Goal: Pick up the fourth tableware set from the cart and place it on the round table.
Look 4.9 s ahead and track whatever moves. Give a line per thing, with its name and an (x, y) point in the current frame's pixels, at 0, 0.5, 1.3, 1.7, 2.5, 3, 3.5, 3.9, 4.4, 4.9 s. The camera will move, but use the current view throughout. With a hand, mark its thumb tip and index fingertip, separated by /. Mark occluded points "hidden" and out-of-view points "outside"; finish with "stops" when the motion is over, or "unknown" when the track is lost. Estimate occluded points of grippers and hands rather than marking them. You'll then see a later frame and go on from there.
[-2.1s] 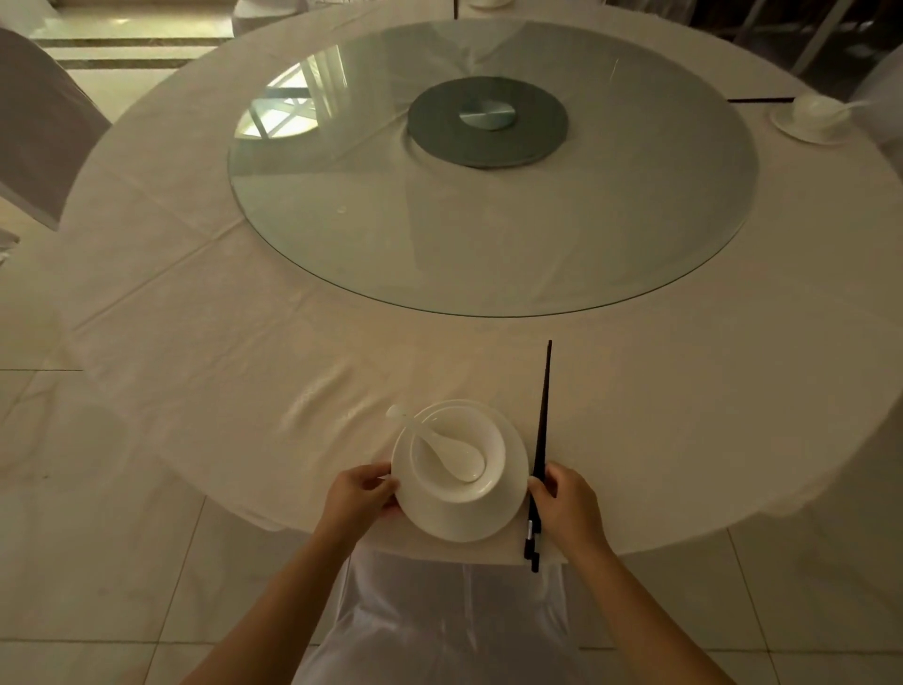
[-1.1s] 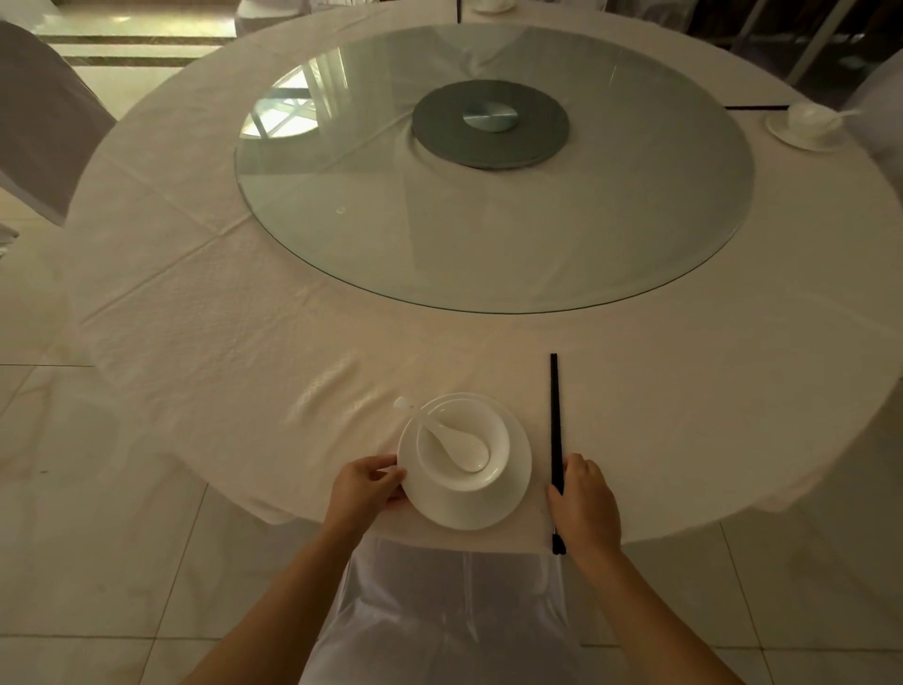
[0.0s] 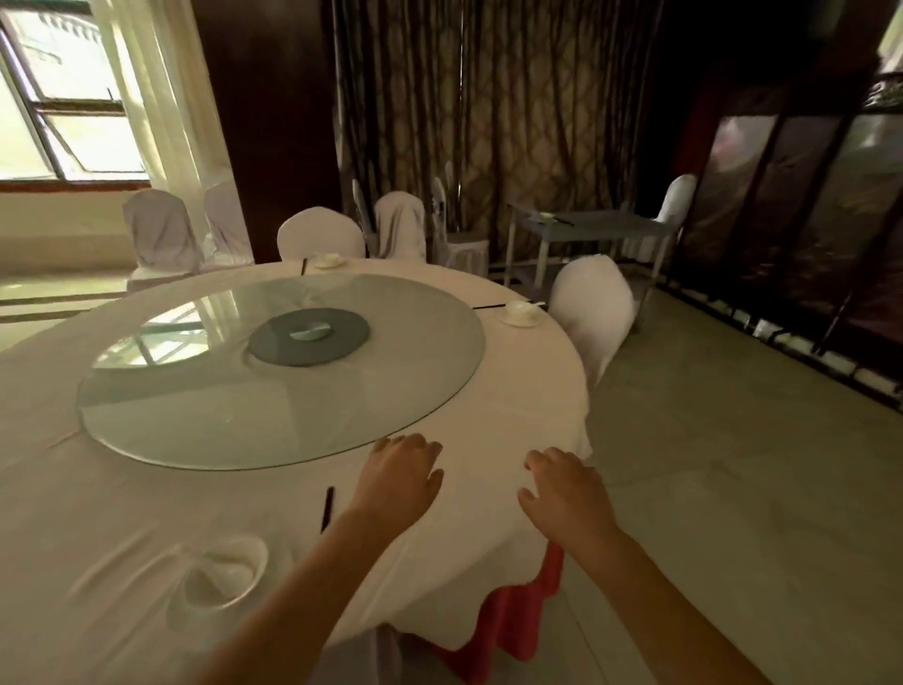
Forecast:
left hand: (453, 457)/(451, 436) (688, 435)/(666, 416) (778, 350)/(770, 339) (766, 283)/(758, 274) (680, 250)/(676, 243) (647, 220)/(641, 220) (595, 209)/(589, 207) (569, 205)/(563, 204) (544, 211)/(538, 213) (536, 224)/(531, 226)
right hand: (530, 475)/(533, 461) (743, 435)/(735, 419) (812, 366)/(821, 352) (784, 306)/(787, 299) (700, 240)/(697, 237) (659, 218)/(656, 215) (607, 207)/(605, 206) (579, 206)/(578, 204) (562, 216)/(561, 215) (558, 225)/(557, 227)

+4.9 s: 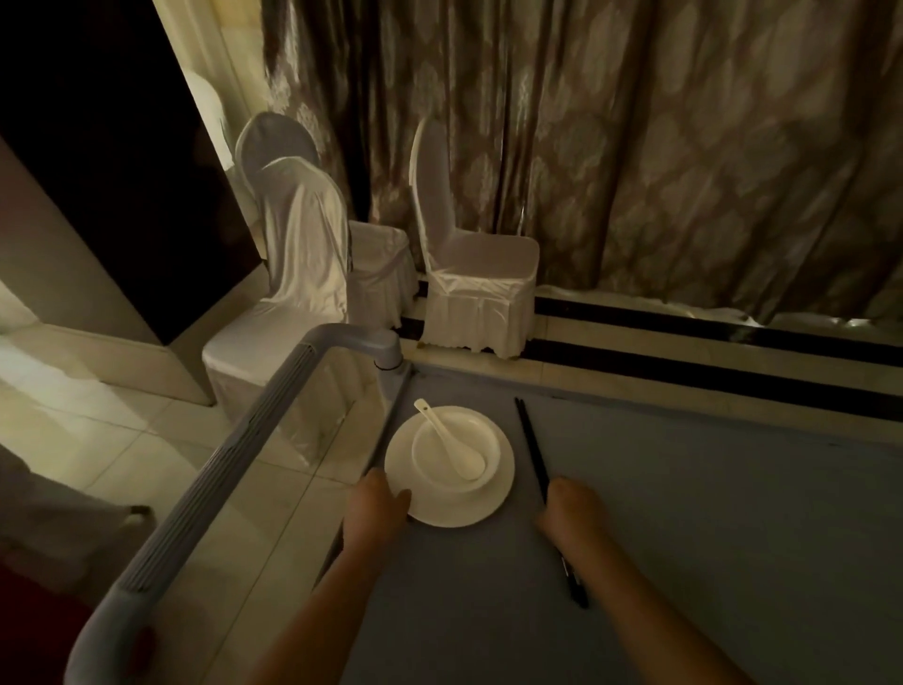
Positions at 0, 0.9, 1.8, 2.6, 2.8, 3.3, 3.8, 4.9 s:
white plate: (450, 469) (452, 470) (269, 532) hidden hidden hidden hidden hidden
small white bowl: (456, 452) (456, 453) (269, 495) hidden hidden hidden hidden hidden
white ceramic spoon: (454, 445) (455, 448) (263, 482) hidden hidden hidden hidden hidden
pair of black chopsticks: (547, 497) (521, 452) (388, 437) hidden hidden hidden hidden hidden
left hand: (408, 489)/(393, 482) (398, 495)/(400, 483) (164, 627)/(159, 607) unknown
right hand: (541, 504)/(550, 491) (513, 463)/(521, 471) (380, 464)/(384, 485) unknown

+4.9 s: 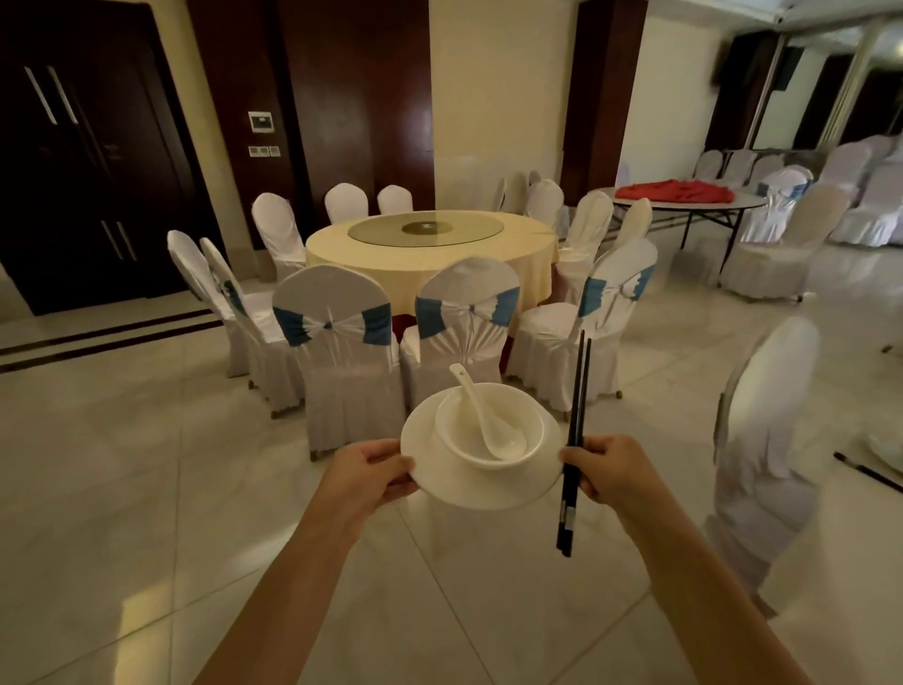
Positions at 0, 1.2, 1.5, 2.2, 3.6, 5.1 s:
white plate: (483, 449) (660, 256) (700, 243) (818, 234) outside outside
small white bowl: (490, 427) (666, 249) (707, 236) (828, 229) outside outside
white ceramic spoon: (488, 419) (667, 247) (707, 234) (830, 227) outside outside
pair of black chopsticks: (574, 442) (703, 258) (741, 243) (855, 239) outside outside
left hand: (416, 455)/(424, 438) (633, 252)/(634, 251) (671, 242)/(674, 242) (793, 230)/(801, 229) outside outside
right hand: (561, 444)/(561, 456) (698, 260)/(696, 261) (735, 247)/(732, 248) (851, 240)/(846, 239) outside outside

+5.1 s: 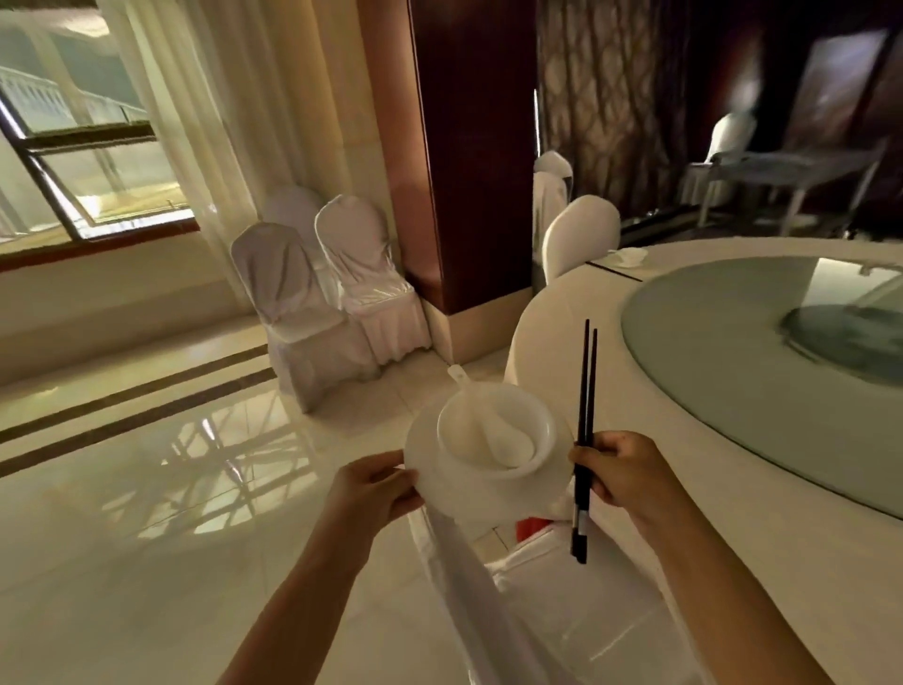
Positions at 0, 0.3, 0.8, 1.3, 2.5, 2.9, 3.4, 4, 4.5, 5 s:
white plate: (488, 456) (550, 432) (650, 471) (649, 512) (653, 517) (654, 516) (654, 515) (653, 518) (646, 516) (653, 514)
small white bowl: (494, 432) (562, 407) (660, 444) (659, 484) (661, 493) (661, 491) (661, 491) (659, 491) (650, 494) (649, 481)
white ceramic spoon: (494, 425) (563, 402) (662, 434) (661, 472) (664, 485) (664, 482) (664, 482) (661, 474) (652, 471) (665, 464)
pair of black chopsticks: (584, 441) (641, 430) (727, 491) (716, 533) (749, 563) (740, 547) (738, 561) (744, 545) stops
left hand: (413, 474)/(426, 455) (495, 426)/(501, 412) (595, 441)/(611, 430) (606, 471)/(621, 463) (608, 476)/(618, 468) (609, 475)/(620, 466) (609, 475)/(621, 466) (607, 476)/(618, 468) (618, 465)/(610, 469) (619, 466)/(621, 465)
right hand: (570, 450)/(569, 461) (630, 439)/(630, 445) (709, 495)/(707, 497) (697, 533)/(693, 534) (753, 558)/(769, 582) (721, 549)/(734, 559) (726, 565)/(735, 572) (713, 516)/(720, 521) (660, 456)/(679, 452) (720, 484)/(714, 483)

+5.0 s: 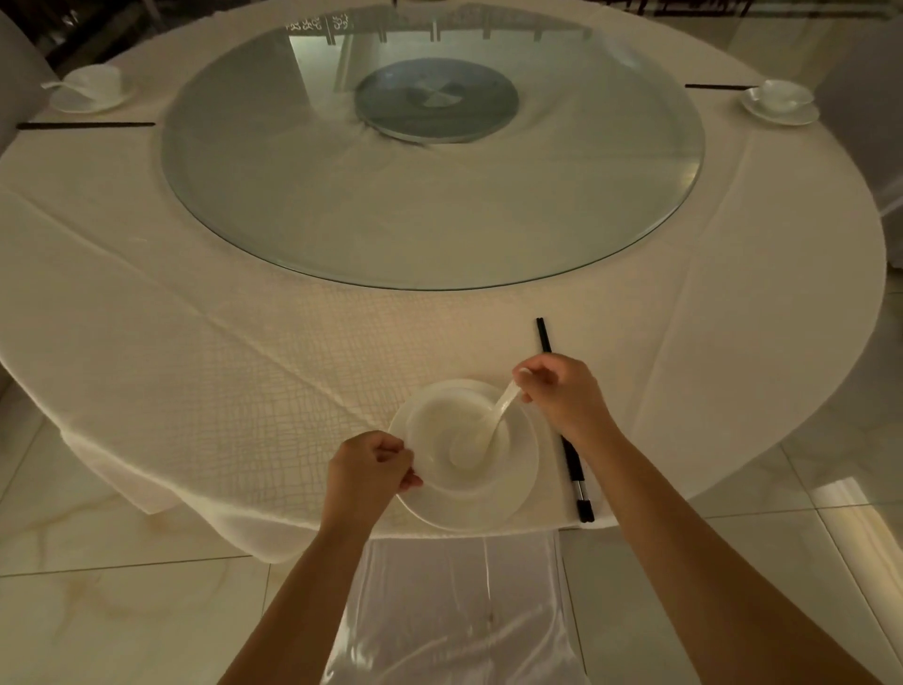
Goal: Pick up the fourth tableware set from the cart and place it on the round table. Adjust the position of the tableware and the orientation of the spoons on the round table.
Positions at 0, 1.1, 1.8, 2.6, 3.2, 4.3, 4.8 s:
white ceramic spoon: (485, 425) (473, 445) (477, 445) (484, 450) stops
left hand: (406, 452)/(410, 451) (414, 458)/(415, 453) (402, 451)/(403, 456) outside outside outside outside
right hand: (518, 371)/(510, 375) (528, 426)/(531, 425) (550, 426)/(555, 425) outside outside outside outside

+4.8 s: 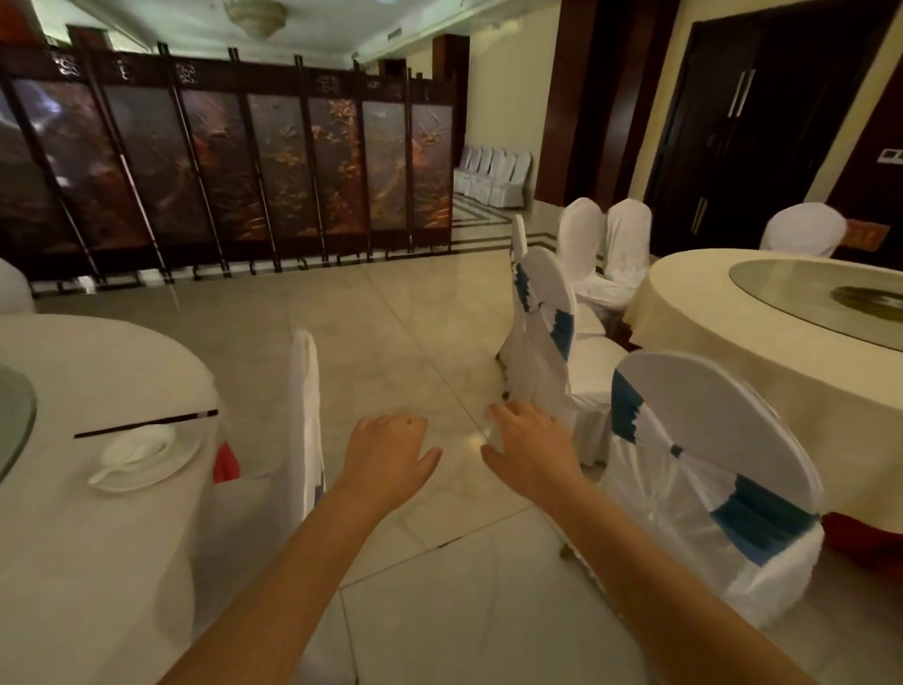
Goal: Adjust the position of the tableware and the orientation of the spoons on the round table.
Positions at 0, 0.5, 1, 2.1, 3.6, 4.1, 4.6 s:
white ceramic spoon: (124, 460) (124, 460) (124, 460) (124, 460) (124, 460) (137, 467) (156, 438)
left hand: (441, 441)/(422, 427) (419, 329)/(401, 335) (323, 302)/(308, 319) (133, 465)/(123, 488) (149, 459)/(149, 472) (156, 459)/(159, 455) (156, 455)/(149, 459)
right hand: (480, 440)/(486, 412) (432, 327)/(433, 314) (354, 316)/(343, 299) (170, 395)/(164, 395) (117, 426)/(94, 429) (100, 469)/(80, 485) (134, 407)/(135, 405)

